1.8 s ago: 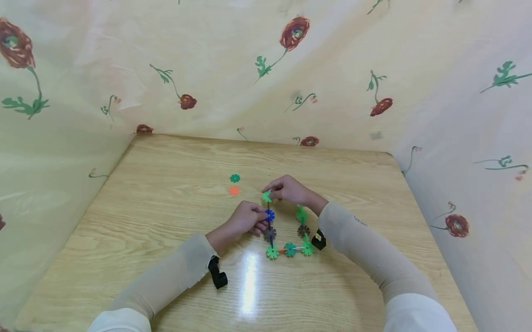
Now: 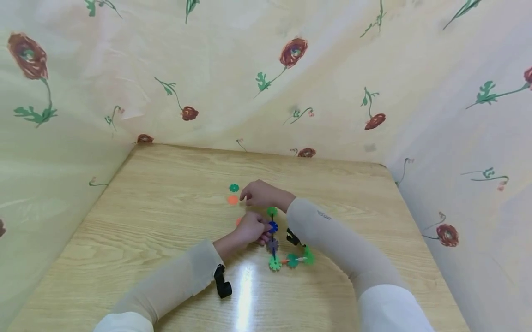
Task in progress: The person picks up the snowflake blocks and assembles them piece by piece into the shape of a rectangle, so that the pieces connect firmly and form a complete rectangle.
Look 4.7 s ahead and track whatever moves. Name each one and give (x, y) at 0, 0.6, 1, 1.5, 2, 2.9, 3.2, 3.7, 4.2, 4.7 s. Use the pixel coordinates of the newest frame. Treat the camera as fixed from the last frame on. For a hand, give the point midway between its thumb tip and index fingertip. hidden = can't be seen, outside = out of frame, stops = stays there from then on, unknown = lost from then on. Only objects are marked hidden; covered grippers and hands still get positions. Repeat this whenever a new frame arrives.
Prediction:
orange snowflake block: (233, 200) (235, 201) (246, 206) (267, 194) (275, 206) (274, 211) stops
left hand: (279, 228) (281, 229) (280, 231) (279, 229) (274, 228) (272, 211) (272, 210) (271, 212) (267, 212) (261, 203)
right hand: (252, 201) (247, 201) (258, 203) (276, 192) (286, 207) (285, 212) (283, 211) (281, 212) (270, 217) (254, 224)

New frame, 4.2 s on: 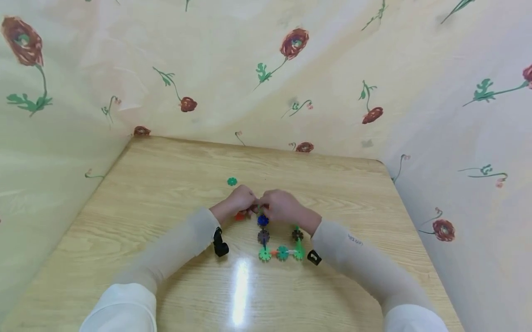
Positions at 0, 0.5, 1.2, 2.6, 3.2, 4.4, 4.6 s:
orange snowflake block: (240, 217) (238, 218) (250, 205) (281, 202) stops
left hand: (266, 205) (260, 195) (258, 194) (270, 199) stops
right hand: (269, 209) (252, 216) (259, 207) (291, 200) stops

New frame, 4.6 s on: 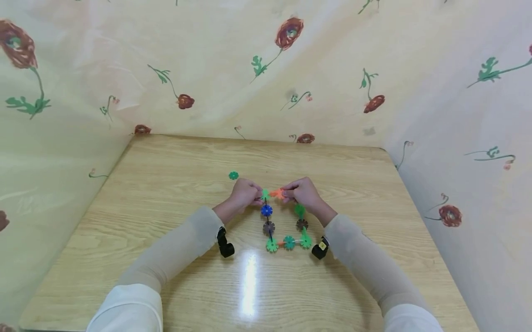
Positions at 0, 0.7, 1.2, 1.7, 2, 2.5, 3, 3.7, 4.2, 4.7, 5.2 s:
dark green snowflake block: (234, 175) (234, 175) (234, 175) (233, 177) (249, 175) (266, 179) (281, 186) (283, 193) stops
right hand: (290, 191) (287, 191) (267, 175) (243, 178) (258, 176) (275, 177) (292, 186) (294, 193) stops

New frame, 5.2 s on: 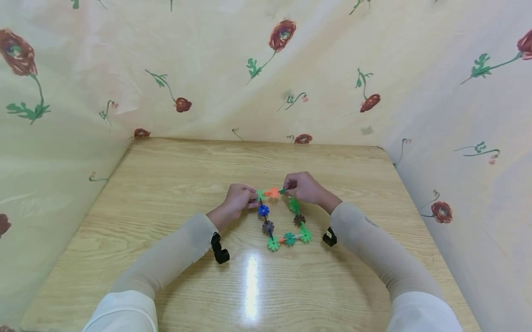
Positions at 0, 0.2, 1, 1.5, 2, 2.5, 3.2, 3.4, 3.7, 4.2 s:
multicolored snowflake block frame: (269, 227) (269, 228) (271, 228) (267, 228) (265, 230) (266, 229) (266, 228) (266, 227) (278, 233) (282, 228)
light green snowflake block: (260, 195) (261, 195) (263, 196) (260, 196) (258, 198) (260, 198) (260, 197) (259, 197) (262, 203) (254, 224)
orange snowflake block: (267, 194) (268, 194) (269, 195) (266, 195) (264, 197) (265, 198) (265, 197) (265, 197) (268, 201) (253, 217)
orange snowflake block: (274, 193) (275, 194) (276, 194) (273, 194) (271, 197) (271, 197) (271, 197) (271, 197) (273, 198) (254, 209)
dark green snowflake block: (283, 192) (283, 192) (284, 191) (281, 190) (279, 193) (279, 194) (279, 194) (279, 194) (277, 193) (253, 201)
left hand: (266, 194) (267, 194) (268, 195) (265, 194) (264, 196) (265, 196) (263, 198) (264, 198) (269, 202) (259, 224)
right hand: (293, 193) (293, 194) (293, 194) (301, 184) (299, 191) (296, 191) (296, 191) (296, 191) (292, 186) (261, 187)

